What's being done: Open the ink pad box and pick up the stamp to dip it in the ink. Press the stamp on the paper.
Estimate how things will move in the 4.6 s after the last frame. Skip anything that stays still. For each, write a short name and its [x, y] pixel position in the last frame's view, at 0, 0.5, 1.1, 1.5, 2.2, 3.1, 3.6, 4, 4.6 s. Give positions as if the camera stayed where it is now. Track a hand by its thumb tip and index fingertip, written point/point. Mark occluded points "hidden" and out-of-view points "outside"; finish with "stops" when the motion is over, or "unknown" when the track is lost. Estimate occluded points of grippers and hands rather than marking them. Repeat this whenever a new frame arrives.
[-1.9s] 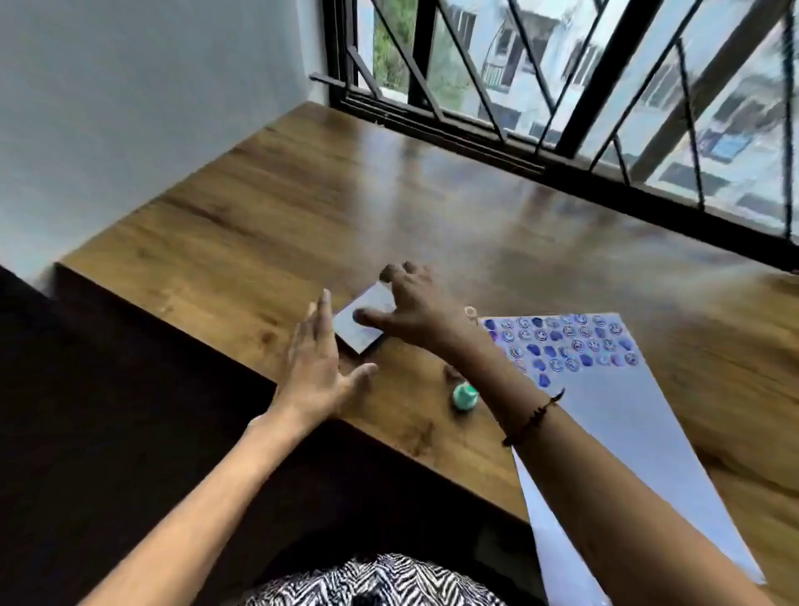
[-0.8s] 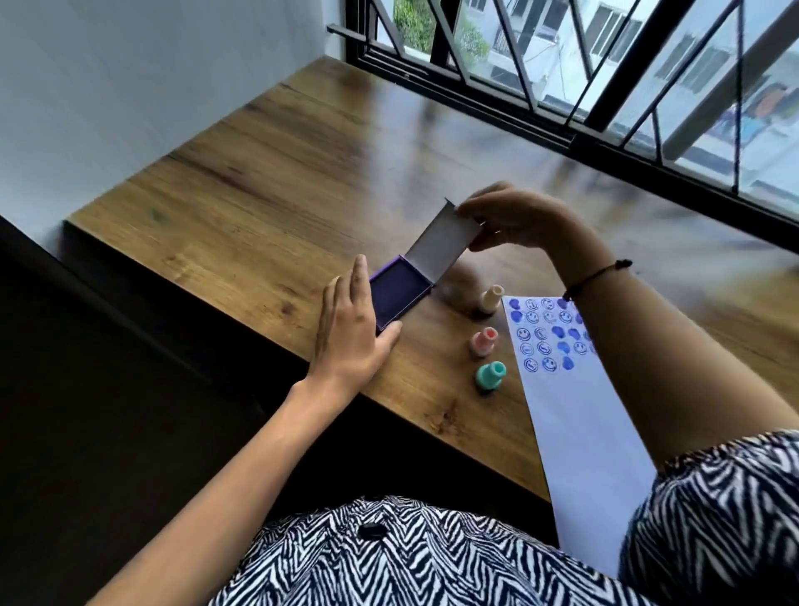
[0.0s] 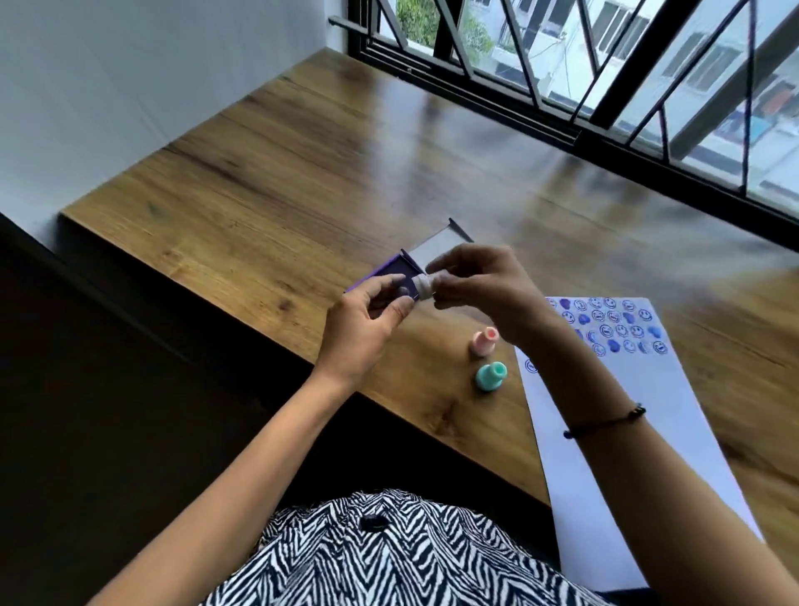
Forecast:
cream stamp: [431, 284] [393, 288] [386, 291] [382, 292] hidden [453, 272] [601, 358] [588, 360] [580, 364]
cream stamp cap with yellow sticker: [415, 287] [379, 287] [346, 283] [350, 287] [354, 288] [370, 293] [603, 428] [597, 429] [593, 428]
left hand: [411, 298]/[409, 276] [377, 290]/[382, 279] [350, 289]/[348, 281] [353, 293]/[351, 282] [355, 294]/[353, 284] [372, 297]/[373, 290] [609, 430]/[593, 416] [606, 429]/[587, 416] [606, 427]/[584, 412]
right hand: [433, 282]/[430, 276] [396, 282]/[387, 277] [389, 285]/[386, 274] [384, 285]/[381, 277] [372, 290]/[368, 282] [458, 271]/[448, 266] [601, 360]/[598, 347] stops

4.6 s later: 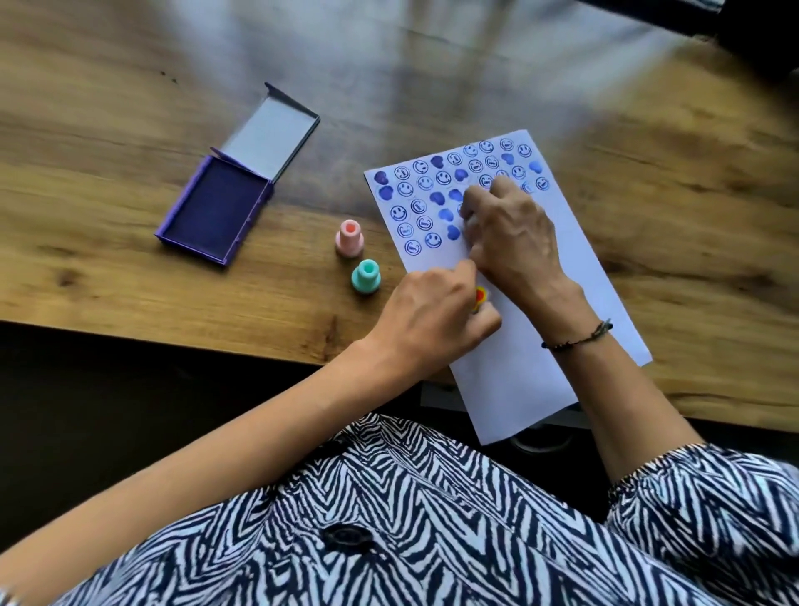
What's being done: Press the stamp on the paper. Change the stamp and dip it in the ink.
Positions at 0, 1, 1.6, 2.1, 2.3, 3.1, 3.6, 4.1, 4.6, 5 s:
cream stamp: [466, 227] [502, 243] [439, 196] [367, 140] stops
pink stamp: [350, 237] [350, 237] [350, 237] [350, 237] [350, 237] [203, 160] hidden hidden hidden [489, 191]
cream stamp cap with yellow sticker: [481, 296] [462, 240] [419, 198] hidden hidden hidden hidden hidden hidden hidden
pink stamp cap: hidden hidden hidden hidden hidden [158, 230] [165, 230] [164, 237] [166, 234] [415, 221]
left hand: [491, 291]/[470, 282] [465, 247]/[462, 238] [419, 198]/[417, 188] [312, 191]/[305, 165] [301, 208]/[295, 182] [159, 229]/[166, 235] [176, 237]/[175, 232] [174, 235]/[176, 229] [179, 233]/[178, 229] [415, 234]/[416, 208]
right hand: [480, 211]/[474, 206] [488, 238]/[497, 230] [424, 197]/[427, 188] [370, 135]/[360, 104] [325, 206]/[344, 180] [211, 139]/[198, 143] [211, 180]/[198, 178] [184, 219]/[181, 208] [185, 224]/[191, 214] [470, 188]/[478, 181]

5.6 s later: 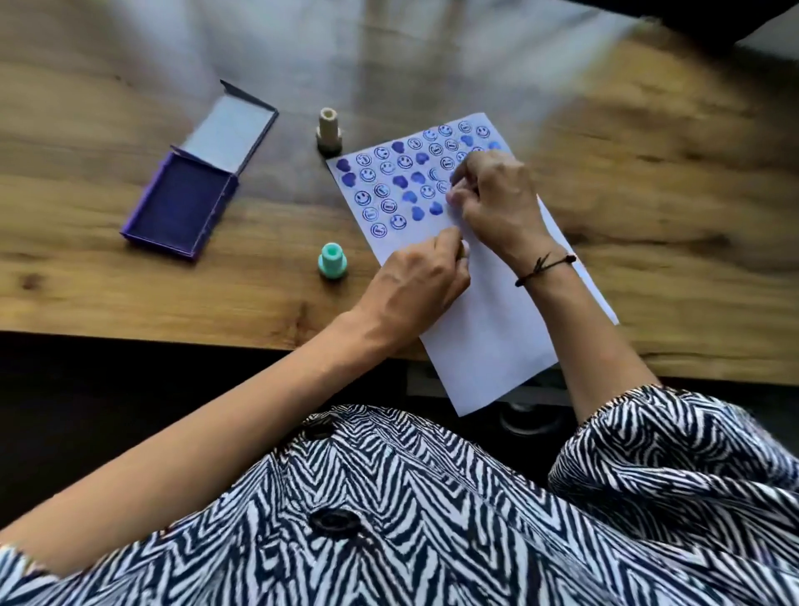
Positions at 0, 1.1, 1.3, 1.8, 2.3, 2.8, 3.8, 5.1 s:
pink stamp: [457, 197] [471, 181] [474, 177] [477, 223] [407, 195] [313, 180] [317, 164] [317, 164]
teal stamp: [332, 261] [332, 261] [332, 261] [332, 261] [332, 261] [332, 261] [190, 202] [316, 175]
pink stamp cap: [464, 249] [458, 250] [458, 247] [443, 220] [386, 196] hidden hidden hidden
teal stamp cap with yellow sticker: hidden hidden hidden hidden hidden hidden [155, 236] [203, 202]
left hand: [465, 241]/[455, 236] [462, 251]/[453, 238] [462, 246]/[454, 233] [445, 223]/[450, 212] [387, 193]/[388, 190] [268, 198]/[269, 174] [142, 220]/[154, 230] [198, 195]/[207, 193]
right hand: [460, 186]/[455, 178] [461, 191]/[449, 186] [475, 176]/[465, 173] [468, 216]/[473, 209] [384, 190]/[391, 188] [311, 158]/[312, 142] [193, 205]/[176, 198] [311, 186]/[301, 167]

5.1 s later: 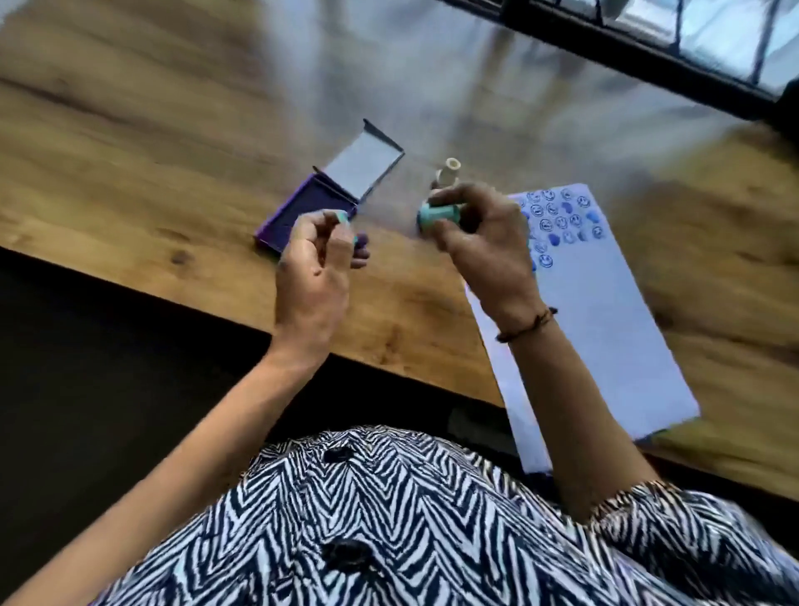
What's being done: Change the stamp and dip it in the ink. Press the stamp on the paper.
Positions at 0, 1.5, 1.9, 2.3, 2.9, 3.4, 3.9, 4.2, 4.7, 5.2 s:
purple ink pad box with hinged lid: [305, 212] [305, 212] [305, 212] [305, 212] [305, 212] [305, 212] [305, 212] [297, 237] [300, 239] [305, 225]
teal stamp: [438, 216] [565, 252] [564, 250] [648, 279] [468, 263] [285, 231] [288, 227] [293, 218] [301, 214] [612, 240]
teal stamp cap with yellow sticker: [345, 222] [561, 306] [563, 308] [563, 292] [392, 258] [250, 261] [255, 261] [251, 256] [248, 242] [612, 278]
left hand: [342, 216]/[351, 216] [572, 304]/[550, 290] [574, 303]/[554, 287] [572, 291]/[552, 279] [396, 256]/[399, 254] [239, 254]/[252, 256] [236, 254]/[247, 254] [238, 248]/[250, 249] [239, 235]/[250, 235] [614, 283]/[606, 264]
right hand: [432, 225]/[428, 207] [580, 244]/[567, 235] [573, 251]/[558, 240] [642, 278]/[649, 265] [456, 269]/[455, 248] [289, 219]/[283, 212] [294, 222]/[281, 217] [296, 219]/[282, 214] [295, 215]/[289, 201] [618, 248]/[607, 231]

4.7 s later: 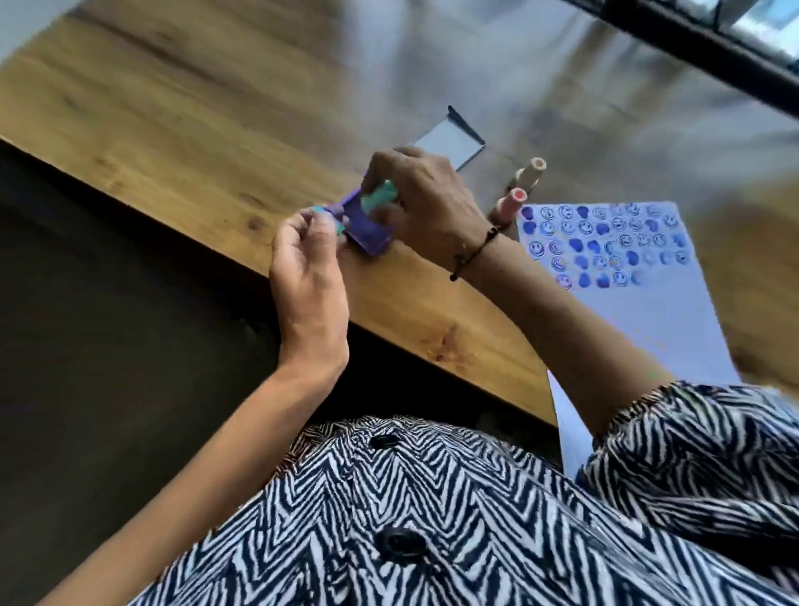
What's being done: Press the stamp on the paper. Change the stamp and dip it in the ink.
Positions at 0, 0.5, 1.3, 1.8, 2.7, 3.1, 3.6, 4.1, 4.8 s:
purple ink pad box with hinged lid: [370, 221] [377, 207] [377, 207] [377, 207] [377, 207] [377, 207] [367, 215] [362, 217] [353, 219]
teal stamp: [380, 196] [703, 269] [660, 272] [659, 273] [755, 294] [470, 193] [373, 217] [367, 219] [355, 219]
teal stamp cap with yellow sticker: [330, 217] [702, 310] [686, 324] [686, 325] [675, 282] [420, 237] [326, 243] [322, 226] [310, 223]
left hand: [322, 209]/[333, 211] [705, 316]/[695, 293] [703, 318]/[665, 313] [701, 316]/[666, 312] [679, 286]/[664, 275] [421, 238]/[423, 233] [321, 245]/[332, 229] [320, 226]/[328, 212] [311, 227]/[320, 211]
right hand: [375, 196]/[370, 181] [707, 278]/[697, 258] [674, 265]/[670, 252] [663, 273]/[661, 257] [742, 292]/[754, 278] [471, 194]/[457, 181] [365, 194]/[363, 170] [372, 200]/[372, 194] [347, 201]/[348, 192]

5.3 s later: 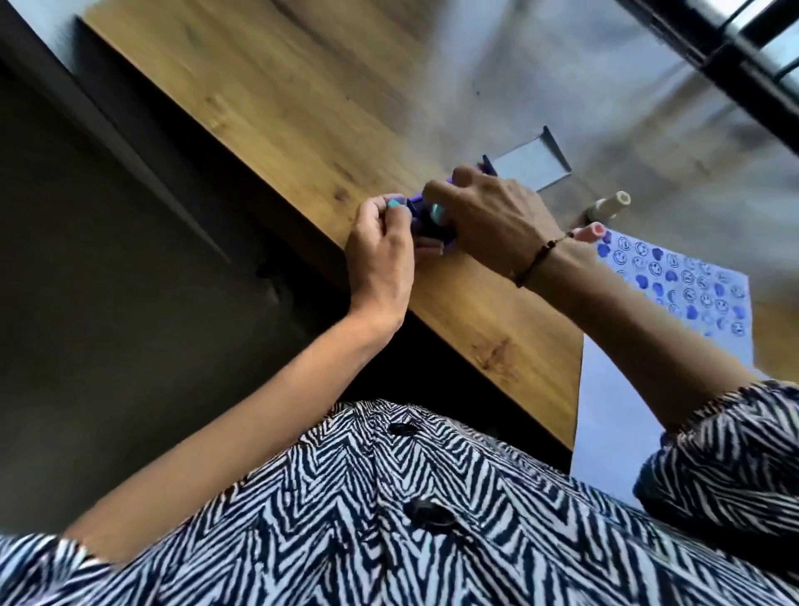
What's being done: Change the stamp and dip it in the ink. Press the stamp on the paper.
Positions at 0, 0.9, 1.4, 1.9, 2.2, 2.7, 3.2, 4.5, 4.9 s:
purple ink pad box with hinged lid: [432, 214] [433, 214] [431, 215] [431, 221] [435, 220] [438, 215] [461, 206] stops
teal stamp: [439, 215] [449, 202] [441, 209] [431, 198] [437, 195] [453, 206] [734, 317] [735, 339] [739, 338]
teal stamp cap with yellow sticker: [396, 205] [395, 205] [397, 208] [396, 211] [398, 207] [400, 208] [668, 332] hidden hidden
left hand: [396, 208]/[411, 198] [394, 209]/[407, 198] [397, 212]/[410, 203] [397, 213]/[410, 201] [402, 212]/[414, 201] [401, 216]/[411, 203] [663, 340]/[674, 311] [676, 401]/[694, 398] [671, 396]/[689, 401]
right hand: [437, 209]/[428, 185] [461, 195]/[448, 182] [446, 201]/[436, 193] [436, 194]/[424, 184] [446, 192]/[428, 184] [462, 211]/[445, 197] [725, 323]/[738, 299] [744, 341]/[736, 330] [741, 342]/[736, 331]

